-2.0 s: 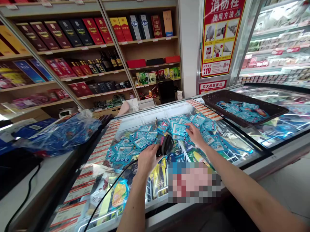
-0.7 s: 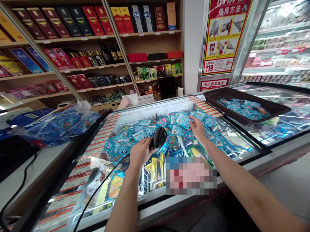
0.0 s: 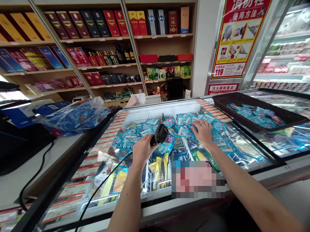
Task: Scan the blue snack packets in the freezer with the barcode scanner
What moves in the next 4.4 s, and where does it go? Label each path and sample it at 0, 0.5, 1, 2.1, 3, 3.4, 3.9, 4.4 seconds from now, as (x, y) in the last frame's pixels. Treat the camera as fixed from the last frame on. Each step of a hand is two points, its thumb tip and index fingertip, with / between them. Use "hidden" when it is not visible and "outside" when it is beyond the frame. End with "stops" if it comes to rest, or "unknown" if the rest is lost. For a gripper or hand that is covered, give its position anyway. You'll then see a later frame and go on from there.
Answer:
black corded barcode scanner: (160, 135) (140, 130) (143, 131) (167, 140) (157, 135) (149, 132) (133, 130) (134, 129)
blue snack packet: hidden (156, 131) (160, 132) (180, 128) (193, 119) (196, 120) hidden hidden
left hand: (157, 143)/(155, 137) (142, 137)/(136, 134) (144, 139)/(139, 134) (161, 148)/(162, 141) (153, 143)/(152, 136) (147, 141)/(144, 134) (136, 137)/(130, 134) (136, 137)/(131, 134)
right hand: (193, 127)/(192, 124) (167, 136)/(165, 131) (165, 134)/(167, 133) (186, 126)/(186, 122) (197, 120)/(198, 116) (193, 124)/(195, 119) (172, 135)/(170, 130) (155, 141)/(156, 140)

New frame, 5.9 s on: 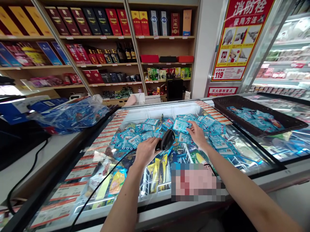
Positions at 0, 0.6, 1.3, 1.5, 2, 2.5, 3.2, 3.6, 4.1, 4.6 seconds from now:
black corded barcode scanner: (167, 140) (167, 140) (161, 137) (159, 136) (140, 130) (139, 130) (145, 131) (146, 131) (164, 139) (166, 140)
blue snack packet: (181, 126) (181, 126) (196, 121) (196, 122) hidden hidden hidden hidden hidden hidden
blue snack packet: hidden hidden hidden hidden hidden (158, 139) (164, 135) (167, 131) (182, 126) (180, 128)
left hand: (160, 149)/(161, 140) (161, 149)/(161, 140) (156, 146)/(155, 138) (155, 145)/(153, 138) (140, 139)/(135, 134) (140, 139)/(135, 134) (145, 140)/(140, 134) (145, 140)/(141, 134) (158, 148)/(158, 138) (159, 149)/(160, 140)
right hand: (188, 128)/(187, 123) (188, 128)/(187, 123) (199, 123)/(201, 119) (196, 125)/(198, 121) (178, 134)/(175, 129) (163, 144)/(163, 142) (166, 139)/(166, 127) (170, 135)/(171, 126) (188, 127)/(187, 122) (187, 129)/(185, 124)

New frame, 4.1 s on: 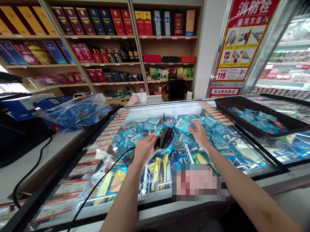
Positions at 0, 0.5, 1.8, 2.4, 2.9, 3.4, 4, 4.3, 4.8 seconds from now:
black corded barcode scanner: (165, 138) (168, 139) (152, 131) (140, 132) (139, 131) (144, 133) (157, 138) (165, 141) (166, 141)
blue snack packet: (184, 126) (182, 127) (203, 121) hidden hidden hidden hidden hidden hidden
blue snack packet: hidden hidden hidden hidden (153, 143) (159, 138) (176, 128) (180, 128) (181, 128)
left hand: (159, 147)/(159, 138) (160, 148)/(162, 139) (149, 141)/(146, 133) (139, 141)/(135, 134) (138, 141)/(134, 135) (142, 143)/(138, 135) (151, 148)/(151, 138) (158, 149)/(159, 140) (160, 150)/(161, 140)
right hand: (189, 127)/(188, 122) (188, 129)/(186, 124) (202, 122)/(204, 120) (177, 136)/(175, 133) (155, 152)/(155, 142) (160, 142)/(165, 135) (182, 131)/(182, 125) (186, 130)/(186, 125) (187, 130)/(186, 125)

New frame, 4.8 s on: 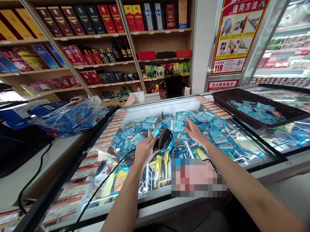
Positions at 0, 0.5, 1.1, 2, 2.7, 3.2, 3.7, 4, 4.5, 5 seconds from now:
black corded barcode scanner: (164, 139) (164, 139) (154, 135) (128, 131) (116, 136) (126, 134) (131, 134) (133, 133) (162, 135) (172, 132)
blue snack packet: (178, 126) (178, 126) (197, 121) hidden hidden hidden hidden hidden hidden hidden
blue snack packet: hidden hidden hidden (144, 125) (136, 129) (147, 133) (160, 129) (167, 125) (192, 118) (194, 114)
left hand: (158, 148)/(159, 139) (158, 149)/(159, 139) (149, 145)/(149, 135) (130, 140)/(125, 136) (121, 142)/(114, 141) (127, 143)/(122, 140) (131, 143)/(126, 138) (133, 142)/(129, 137) (155, 143)/(155, 135) (165, 141)/(166, 132)
right hand: (184, 127)/(183, 122) (184, 127)/(183, 121) (205, 117)/(203, 114) (167, 128)/(166, 124) (134, 126)/(137, 123) (144, 137)/(146, 130) (163, 135)/(164, 124) (167, 126)/(170, 122) (191, 119)/(194, 113) (197, 114)/(197, 113)

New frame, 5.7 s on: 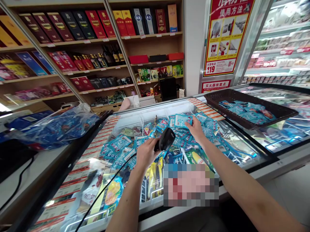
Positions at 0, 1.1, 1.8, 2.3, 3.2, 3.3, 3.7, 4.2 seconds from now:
black corded barcode scanner: (166, 139) (155, 136) (136, 139) (131, 140) (147, 142) (150, 143) (153, 143) (156, 144)
blue snack packet: (184, 121) (191, 121) hidden hidden hidden hidden hidden hidden
blue snack packet: hidden hidden (151, 145) (147, 146) (174, 130) (175, 128) (176, 125) (171, 127)
left hand: (159, 149)/(160, 140) (151, 146)/(149, 138) (135, 149)/(130, 142) (131, 149)/(127, 143) (143, 152)/(141, 144) (145, 153)/(144, 144) (147, 153)/(147, 144) (150, 154)/(150, 145)
right hand: (186, 122)/(186, 119) (189, 123)/(189, 119) (170, 142)/(164, 137) (151, 151)/(146, 143) (175, 127)/(181, 136) (177, 126)/(179, 132) (179, 126)/(180, 124) (177, 128)/(181, 126)

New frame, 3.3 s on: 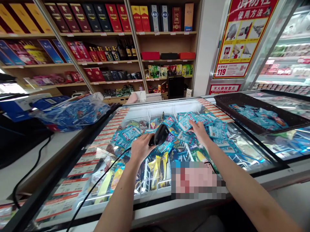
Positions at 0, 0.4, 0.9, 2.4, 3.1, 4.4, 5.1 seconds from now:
black corded barcode scanner: (160, 135) (163, 136) (166, 137) (146, 129) (135, 129) (161, 136) (166, 138)
blue snack packet: (186, 123) (187, 121) (182, 123) (192, 120) hidden hidden hidden
blue snack packet: hidden hidden hidden hidden (152, 137) (184, 122) (183, 123)
left hand: (155, 144)/(155, 136) (157, 144)/(157, 136) (159, 146)/(160, 138) (145, 139)/(140, 131) (137, 137)/(131, 133) (155, 145)/(155, 136) (159, 147)/(161, 138)
right hand: (189, 121)/(190, 128) (190, 122)/(191, 121) (188, 124)/(191, 123) (192, 124)/(194, 118) (173, 135)/(170, 130) (186, 125)/(188, 125) (185, 127)/(187, 125)

